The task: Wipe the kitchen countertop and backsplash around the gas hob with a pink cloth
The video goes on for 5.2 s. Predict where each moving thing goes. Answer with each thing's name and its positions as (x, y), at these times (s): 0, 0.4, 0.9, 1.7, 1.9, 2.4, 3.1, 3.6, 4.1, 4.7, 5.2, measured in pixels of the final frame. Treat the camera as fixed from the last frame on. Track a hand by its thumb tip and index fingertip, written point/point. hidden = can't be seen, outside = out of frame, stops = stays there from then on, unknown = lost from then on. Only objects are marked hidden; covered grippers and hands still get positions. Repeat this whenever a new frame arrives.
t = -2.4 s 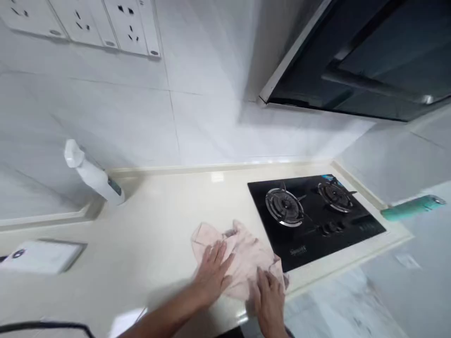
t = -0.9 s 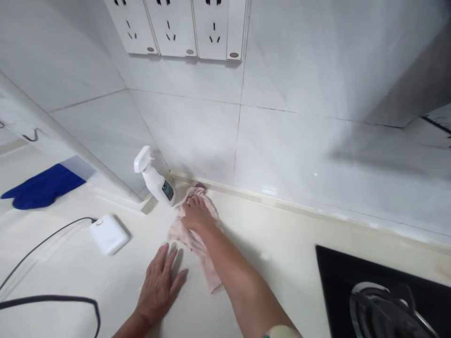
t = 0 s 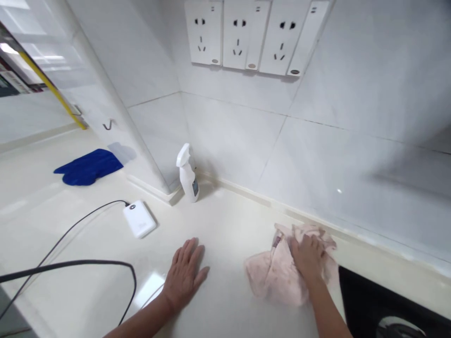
pink cloth: (290, 264) (228, 226) (219, 222) (262, 259) (258, 285) (252, 302) (245, 237) (285, 268) (206, 211) (232, 241) (301, 262)
left hand: (203, 268)/(201, 247) (203, 271)/(202, 250) (202, 269)/(200, 247) (202, 263)/(199, 243) (203, 263)/(199, 244) (204, 266)/(201, 246) (199, 263)/(195, 243) (204, 268)/(200, 247) (206, 273)/(199, 248) (201, 264)/(194, 242) (204, 260)/(199, 237)
right hand: (294, 240)/(303, 237) (214, 201)/(210, 195) (201, 216)/(198, 208) (270, 240)/(268, 238) (264, 323)/(262, 312) (240, 316)/(235, 281) (247, 234)/(251, 223) (290, 257)/(298, 246) (207, 197)/(207, 187) (238, 231)/(236, 221) (292, 258)/(307, 247)

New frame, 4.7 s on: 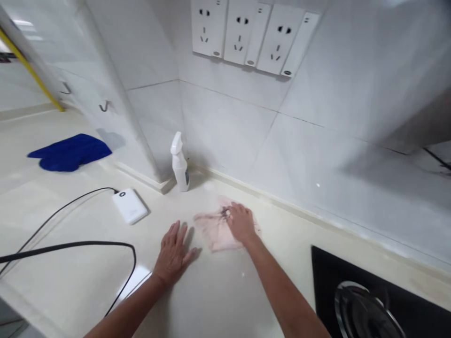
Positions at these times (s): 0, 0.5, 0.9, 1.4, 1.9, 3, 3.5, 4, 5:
pink cloth: (223, 227) (282, 244) (222, 305) (226, 294) (123, 303) (147, 268) (62, 287) outside (191, 305)
left hand: (193, 247)/(187, 227) (196, 244)/(192, 223) (202, 261)/(204, 239) (254, 330)/(255, 303) (146, 305)/(155, 275) (161, 270)/(168, 251) (80, 280)/(82, 262) outside (215, 335)/(228, 308)
right hand: (228, 218)/(227, 210) (275, 241)/(288, 232) (213, 301)/(227, 272) outside outside outside outside outside outside

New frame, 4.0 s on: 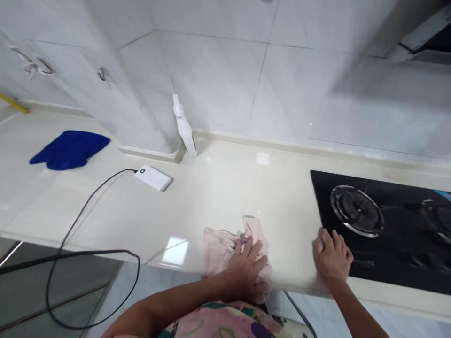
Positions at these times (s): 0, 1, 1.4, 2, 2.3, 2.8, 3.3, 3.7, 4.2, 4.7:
pink cloth: (236, 254) (228, 229) (282, 214) (280, 196) (287, 167) (295, 234) (382, 253) (318, 238) (311, 176) (314, 203)
left hand: (265, 286)/(265, 259) (251, 239)/(254, 224) (309, 229)/(311, 213) (238, 193)/(232, 183) stops
right hand: (319, 240)/(324, 231) (316, 236)/(317, 224) (319, 233)/(317, 224) (273, 199)/(279, 192) (285, 166)/(291, 162) (292, 248)/(296, 233) (389, 253)/(404, 249) (303, 242)/(305, 238) (311, 173)/(311, 171) (306, 210)/(307, 198)

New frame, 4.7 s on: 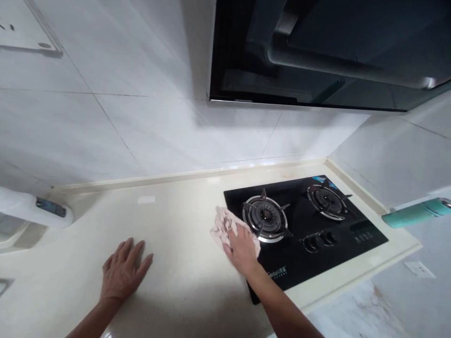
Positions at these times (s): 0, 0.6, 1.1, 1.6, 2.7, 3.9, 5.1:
pink cloth: (233, 232) (293, 260) (293, 223) hidden (191, 239) (201, 214) (219, 258)
right hand: (226, 243)/(226, 229) (295, 255)/(297, 245) (294, 214)/(297, 209) unknown

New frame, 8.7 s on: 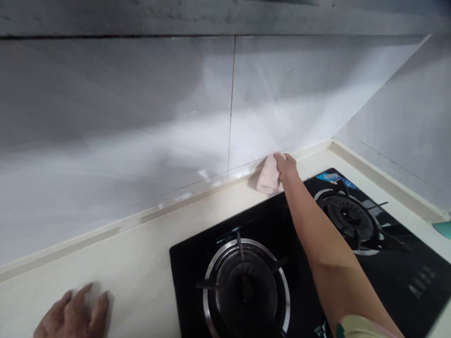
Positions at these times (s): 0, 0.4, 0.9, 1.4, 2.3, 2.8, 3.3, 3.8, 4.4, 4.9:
pink cloth: (271, 175) (271, 175) (271, 175) (260, 181) (253, 183) (244, 190) (258, 182) (257, 182) (258, 184) (266, 178)
right hand: (272, 156)/(275, 157) (276, 155)/(279, 156) (276, 155)/(277, 156) (262, 161)/(264, 161) (255, 162)/(258, 164) (245, 166)/(248, 168) (257, 162)/(261, 163) (256, 163)/(259, 162) (255, 163)/(257, 161) (261, 160)/(262, 156)

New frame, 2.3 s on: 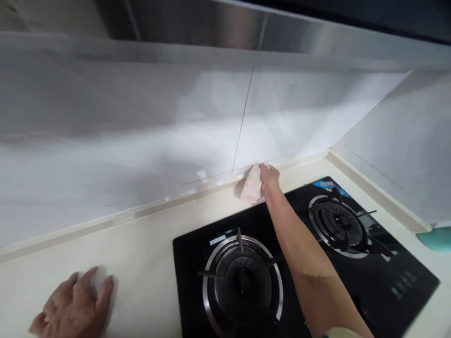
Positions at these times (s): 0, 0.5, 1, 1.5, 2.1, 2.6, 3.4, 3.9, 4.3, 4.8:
pink cloth: (254, 184) (245, 190) (259, 183) (258, 183) (258, 185) (266, 180) (281, 171) (262, 181) (254, 183) (229, 194)
right hand: (257, 164)/(259, 167) (247, 168)/(250, 169) (259, 165)/(262, 166) (258, 166)/(261, 165) (257, 165)/(258, 164) (263, 163)/(264, 159) (287, 156)/(285, 157) (266, 163)/(266, 164) (259, 166)/(259, 167) (233, 174)/(234, 173)

